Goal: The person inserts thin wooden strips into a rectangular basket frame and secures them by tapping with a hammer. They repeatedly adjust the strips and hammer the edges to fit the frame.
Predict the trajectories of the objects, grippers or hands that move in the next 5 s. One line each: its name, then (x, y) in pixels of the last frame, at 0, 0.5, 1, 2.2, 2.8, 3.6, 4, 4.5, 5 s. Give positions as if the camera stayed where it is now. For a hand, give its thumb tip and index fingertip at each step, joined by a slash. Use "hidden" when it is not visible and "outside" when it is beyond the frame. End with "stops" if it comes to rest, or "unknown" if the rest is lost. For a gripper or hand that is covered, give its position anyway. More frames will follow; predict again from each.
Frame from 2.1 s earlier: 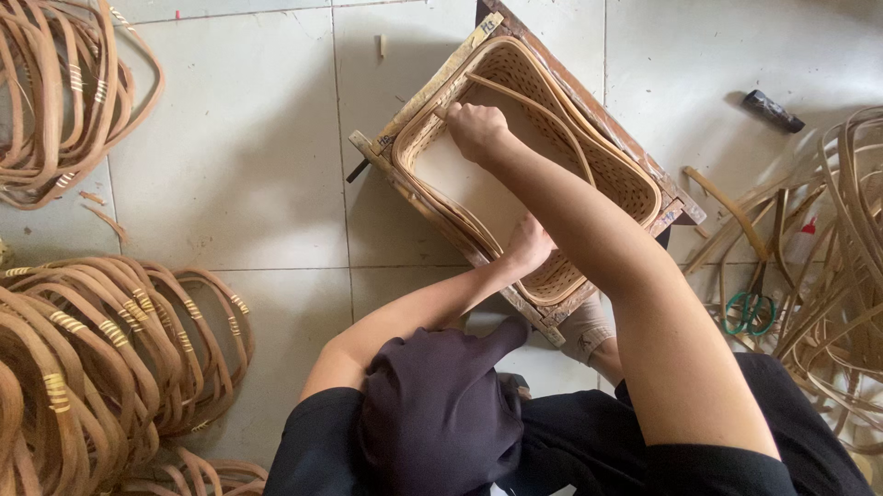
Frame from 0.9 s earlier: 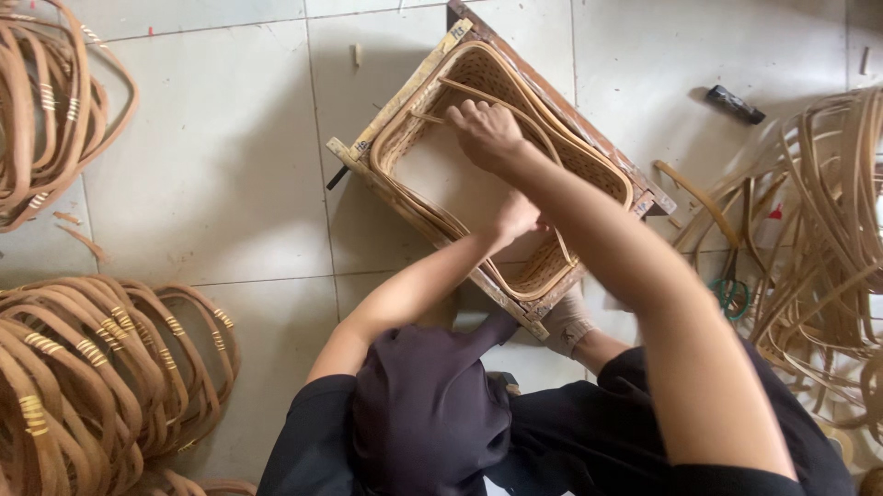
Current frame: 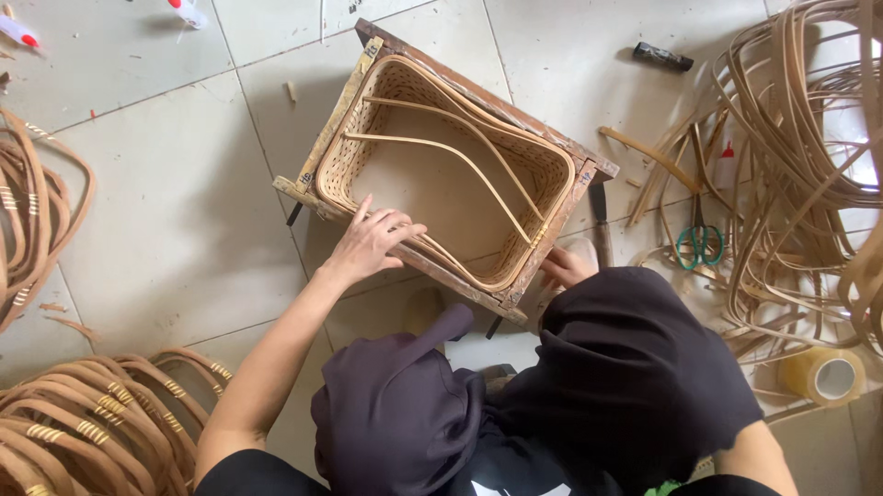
woven basket in wooden clamp frame: (444, 176) (429, 134) (447, 153) (440, 167) stops
short curved bamboo strip: (654, 156) (654, 156) (654, 156) (654, 156) (609, 172) (654, 111) (566, 158) (527, 163) (523, 166)
left hand: (398, 265)/(422, 227) (416, 237)/(427, 192) (454, 255)/(456, 210) (483, 257)/(477, 213) (482, 260)/(477, 218) (489, 259)/(478, 224) (488, 265)/(475, 228) stops
right hand: (547, 262)/(543, 257) (548, 184)/(543, 172) (549, 215)/(568, 176) (632, 199)/(641, 189) (633, 205)/(641, 196) (646, 90)/(642, 100) (554, 86)/(550, 93) (511, 82)/(513, 91) (508, 84)/(501, 86)

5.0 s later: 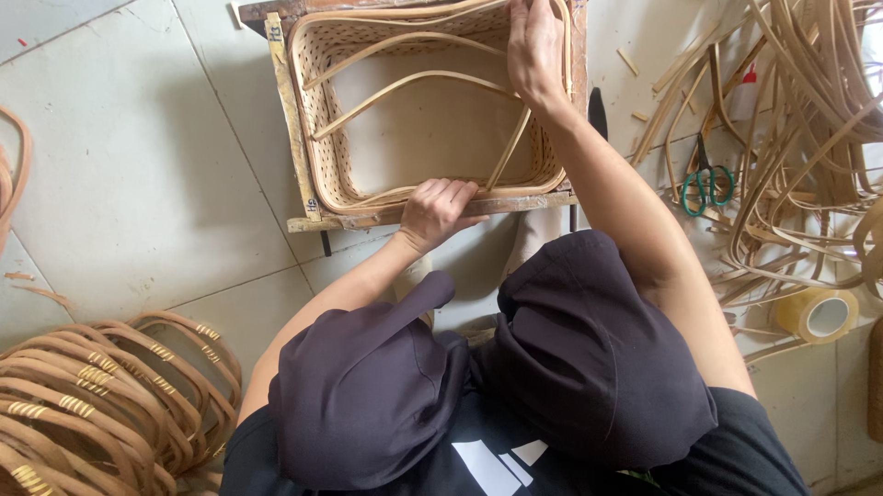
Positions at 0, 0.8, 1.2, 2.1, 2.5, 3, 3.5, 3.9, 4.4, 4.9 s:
woven basket in wooden clamp frame: (429, 106) (426, 109) (456, 76) stops
long flat bamboo strip: (424, 36) (424, 36) (424, 36) (434, 35) (436, 49) (466, 42) stops
short curved bamboo strip: (526, 113) (522, 116) (530, 104) (532, 96) (532, 83) (532, 91) (531, 90) (528, 84) stops
left hand: (485, 218)/(469, 187) (482, 219)/(467, 190) (448, 115)/(427, 87) (395, 42)/(396, 39) (401, 46)/(404, 35) (463, 7)/outside (467, 8)/outside outside outside outside
right hand: outside outside outside/(515, 11) outside/(515, 8) outside outside/(523, 7) outside/(523, 10) outside/(521, 1) outside/(522, 3) (508, 8)/(512, 11)

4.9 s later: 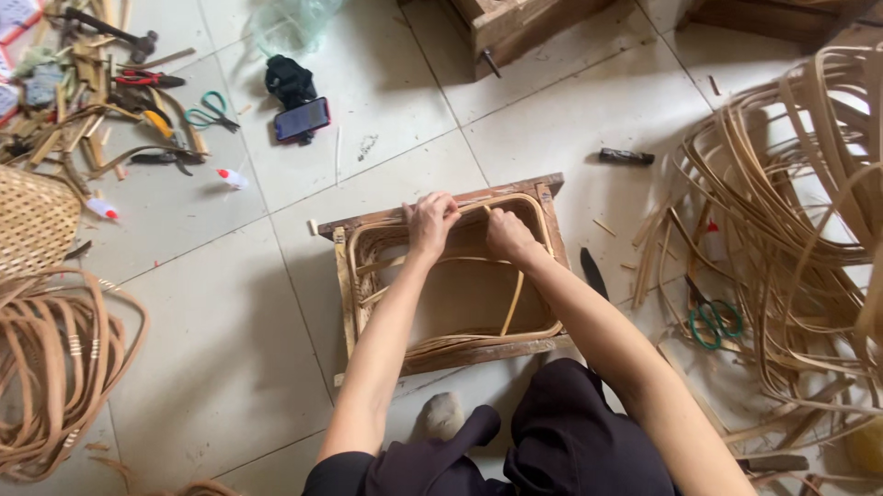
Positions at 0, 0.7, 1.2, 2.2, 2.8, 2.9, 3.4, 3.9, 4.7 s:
short curved bamboo strip: (521, 270) (518, 281) (522, 272) (551, 262) stops
short curved bamboo strip: hidden hidden hidden hidden hidden hidden (678, 272) (683, 249) (636, 193)
left hand: (459, 215)/(454, 211) (459, 220)/(453, 217) (464, 259)/(459, 238) (490, 358)/(472, 320) (502, 371)/(487, 337) (506, 373)/(489, 335) (505, 363)/(489, 330) (507, 358)/(490, 327) (509, 365)/(491, 331)
right hand: (495, 223)/(499, 223) (490, 229)/(494, 228) (492, 237)/(497, 221) (498, 347)/(484, 321) (521, 355)/(508, 327) (565, 308)/(559, 283) (671, 293)/(689, 282) (678, 271)/(690, 266) (636, 207)/(637, 188)

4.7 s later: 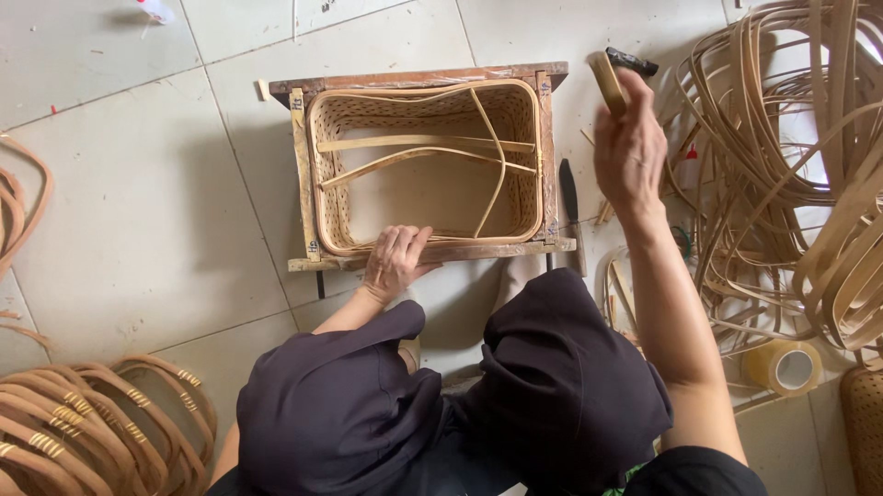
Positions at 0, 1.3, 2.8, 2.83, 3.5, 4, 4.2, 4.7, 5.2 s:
short curved bamboo strip: (611, 90) (470, 171) (467, 179) (466, 178) (468, 162) stops
short curved bamboo strip: hidden hidden hidden hidden (667, 166) (650, 138) (608, 53) (448, 151) (399, 231)
left hand: (438, 266)/(426, 227) (439, 252)/(422, 225) (430, 96)/(427, 94) (431, 97)/(427, 94) (400, 98)/(396, 93) (401, 106)/(400, 97) (403, 98)/(400, 92) (402, 121)/(394, 93) (405, 251)/(390, 215)
right hand: (607, 108)/(615, 84) (455, 103)/(460, 109) (447, 127)/(456, 120) (449, 124)/(457, 118) (649, 189)/(682, 163) (651, 118)/(662, 112) (612, 27)/(610, 34) (426, 64)/(418, 73) (421, 247)/(405, 212)

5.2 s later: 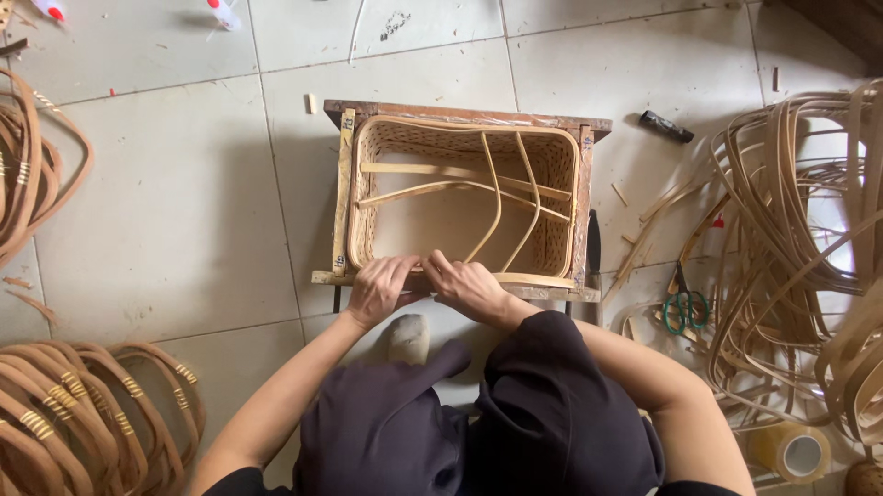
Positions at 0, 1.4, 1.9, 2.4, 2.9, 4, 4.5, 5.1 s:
short curved bamboo strip: (421, 273) (521, 207) (469, 210) (472, 212) (472, 214) (462, 205) stops
left hand: (426, 293)/(414, 256) (442, 297)/(423, 268) (443, 137)/(448, 130) (447, 129)/(445, 129) (447, 134)/(442, 133) (417, 148)/(417, 142) stops
right hand: (441, 290)/(429, 255) (491, 116)/(481, 122) (468, 129)/(465, 133) (457, 141)/(460, 144) (452, 160)/(457, 159) (626, 230)/(628, 224) (618, 266)/(631, 267) (647, 280)/(675, 277)

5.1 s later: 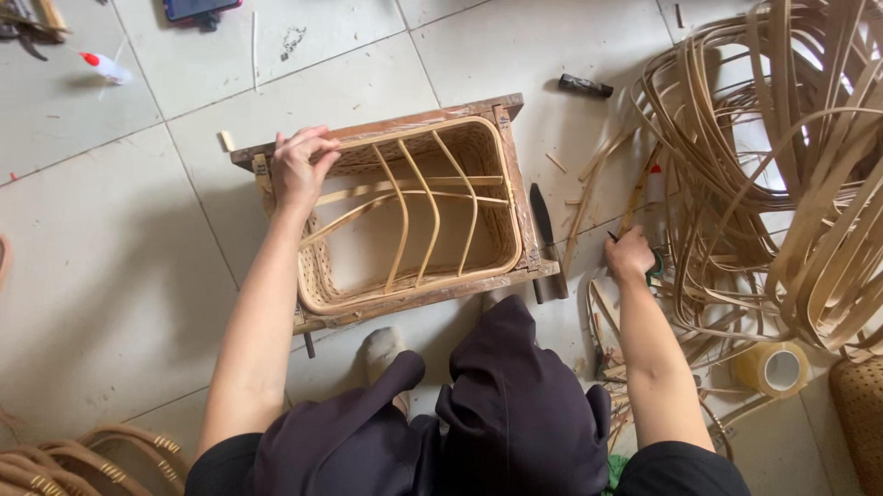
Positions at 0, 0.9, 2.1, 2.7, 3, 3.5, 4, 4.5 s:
woven basket in wooden clamp frame: (393, 216) (393, 216) (393, 216) (393, 216) (393, 216) (393, 216) (377, 203) (386, 180)
short curved bamboo strip: (637, 190) (599, 170) (347, 217) (376, 214) (376, 217) (381, 205) stops
left hand: (338, 153)/(336, 146) (332, 162)/(328, 156) (317, 141)/(310, 142) (318, 144)/(313, 142) (320, 145)/(317, 143) (302, 155)/(304, 148) (263, 178)/(229, 155) (258, 167)/(254, 157)
right hand: (605, 239)/(632, 231) (636, 98)/(632, 94) (326, 142)/(329, 143) (344, 163)/(353, 167) (344, 169)/(349, 166) (545, 173)/(540, 162) (587, 284)/(602, 273) (650, 332)/(655, 328)

